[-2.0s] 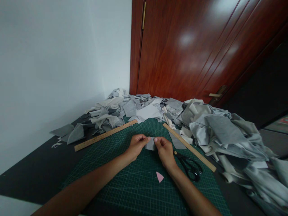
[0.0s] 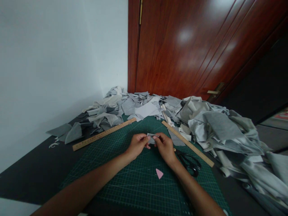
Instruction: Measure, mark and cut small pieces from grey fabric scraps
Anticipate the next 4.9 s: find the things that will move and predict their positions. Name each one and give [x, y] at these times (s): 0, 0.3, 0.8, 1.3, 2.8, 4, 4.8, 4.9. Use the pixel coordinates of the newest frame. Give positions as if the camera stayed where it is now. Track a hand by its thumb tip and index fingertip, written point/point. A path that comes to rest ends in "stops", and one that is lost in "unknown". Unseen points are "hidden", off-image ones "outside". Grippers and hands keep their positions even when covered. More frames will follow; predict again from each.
left hand: [152, 137]/[151, 141] [151, 136]/[150, 139] [150, 137]/[148, 136] [150, 136]/[149, 135] [152, 138]/[151, 141] [153, 136]/[149, 142] [154, 139]/[152, 145] [153, 138]/[152, 143]

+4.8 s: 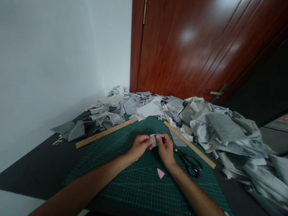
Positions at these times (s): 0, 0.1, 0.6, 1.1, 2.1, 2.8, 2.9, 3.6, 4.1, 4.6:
small folded grey fabric piece: [154, 140] [154, 140] [152, 139] [152, 138] [152, 137] [151, 135] [150, 135] [152, 141] [152, 141] [150, 148]
left hand: [156, 138]/[153, 145] [155, 138]/[153, 143] [152, 137]/[150, 141] [153, 137]/[152, 143] [153, 137]/[153, 138] [152, 137]/[153, 136] [151, 135]/[152, 136] [152, 137]/[152, 141] [153, 135]/[151, 140] [154, 143]/[150, 143]
right hand: [158, 135]/[157, 139] [157, 136]/[157, 139] [157, 137]/[156, 139] [154, 138]/[152, 140] [156, 141]/[149, 136] [154, 144]/[147, 135] [152, 144]/[146, 136] [153, 137]/[151, 141] [156, 136]/[152, 136] [152, 147]/[145, 145]

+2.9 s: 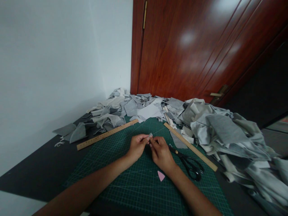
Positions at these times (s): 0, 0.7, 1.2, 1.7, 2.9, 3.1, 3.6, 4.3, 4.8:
small folded grey fabric piece: [151, 137] [153, 142] [152, 142] [151, 149] [153, 144] stops
left hand: [151, 137]/[152, 138] [152, 139]/[152, 143] [153, 137]/[151, 142] [154, 144]/[151, 145] [156, 144]/[153, 147] [156, 144]/[153, 147] [156, 143]/[153, 147] [153, 138]/[152, 141] [158, 143]/[153, 144]
right hand: [153, 145]/[146, 138] [154, 139]/[152, 142] [156, 138]/[152, 138] [152, 149]/[146, 147] [154, 139]/[154, 140] [154, 138]/[154, 140] [154, 139]/[155, 143] [151, 141]/[153, 144] [154, 140]/[155, 143]

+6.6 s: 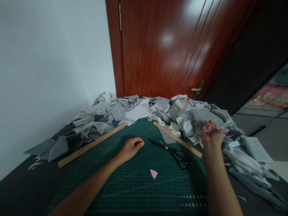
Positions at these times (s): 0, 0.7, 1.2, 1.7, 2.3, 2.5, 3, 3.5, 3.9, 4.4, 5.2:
flat grey fabric rectangle: [168, 137] [166, 130] [144, 149] [136, 156] [141, 153] [140, 150] [143, 157] [140, 168] stops
pink triangular tailor's chalk: [153, 173] [153, 173] [153, 173] [153, 173] [151, 172] [150, 169] [171, 133] stops
wooden ruler: [177, 139] [177, 139] [177, 139] [177, 139] [177, 139] [177, 139] [177, 139] [176, 142] [180, 141] [151, 172] [150, 176]
left hand: [144, 143]/[144, 145] [144, 143]/[144, 145] [142, 140]/[142, 134] [135, 142]/[136, 136] [140, 148]/[137, 145] [138, 144]/[138, 137] [156, 170]/[149, 148] [168, 198]/[155, 159] [167, 199]/[157, 161] [139, 179]/[139, 171] [126, 174]/[133, 170]
right hand: [228, 124]/[216, 125] [170, 126]/[169, 125] [147, 137]/[148, 138] [155, 182]/[152, 168] [152, 180]/[150, 175] [150, 179]/[149, 176] [171, 131]/[169, 132] [167, 137]/[169, 137] [170, 136]/[169, 135] [143, 170]/[142, 167] [152, 176]/[148, 171]

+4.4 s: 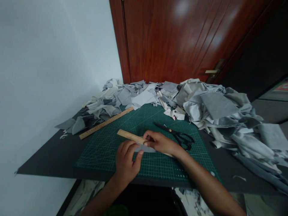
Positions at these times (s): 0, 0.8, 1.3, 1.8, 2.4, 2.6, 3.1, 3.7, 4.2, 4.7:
pink triangular tailor's chalk: [175, 118] [175, 118] [175, 118] [175, 118] [174, 116] [160, 121] [149, 135] [150, 142] stops
wooden ruler: [148, 143] [150, 150] [150, 149] stops
left hand: [141, 151]/[141, 146] [130, 148]/[137, 145] [132, 149]/[139, 144] [153, 169]/[150, 149] [159, 180]/[149, 150] [159, 182]/[149, 150] [160, 184]/[150, 149] [160, 185]/[149, 149] [162, 189]/[154, 161] [160, 179]/[149, 158]
right hand: [145, 145]/[144, 144] [153, 151]/[150, 147] [154, 149]/[150, 148] [157, 131]/[155, 131] [171, 116]/[172, 116] [160, 119]/[160, 118] [148, 129]/[147, 130] [150, 143]/[149, 140] stops

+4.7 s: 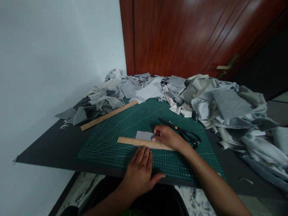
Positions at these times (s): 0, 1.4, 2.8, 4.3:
pink triangular tailor's chalk: [154, 137] [154, 138] [154, 144] [154, 143]
right hand: [154, 140]/[154, 136] [153, 140]/[151, 137] [153, 146]/[149, 145] [153, 147]/[147, 145]

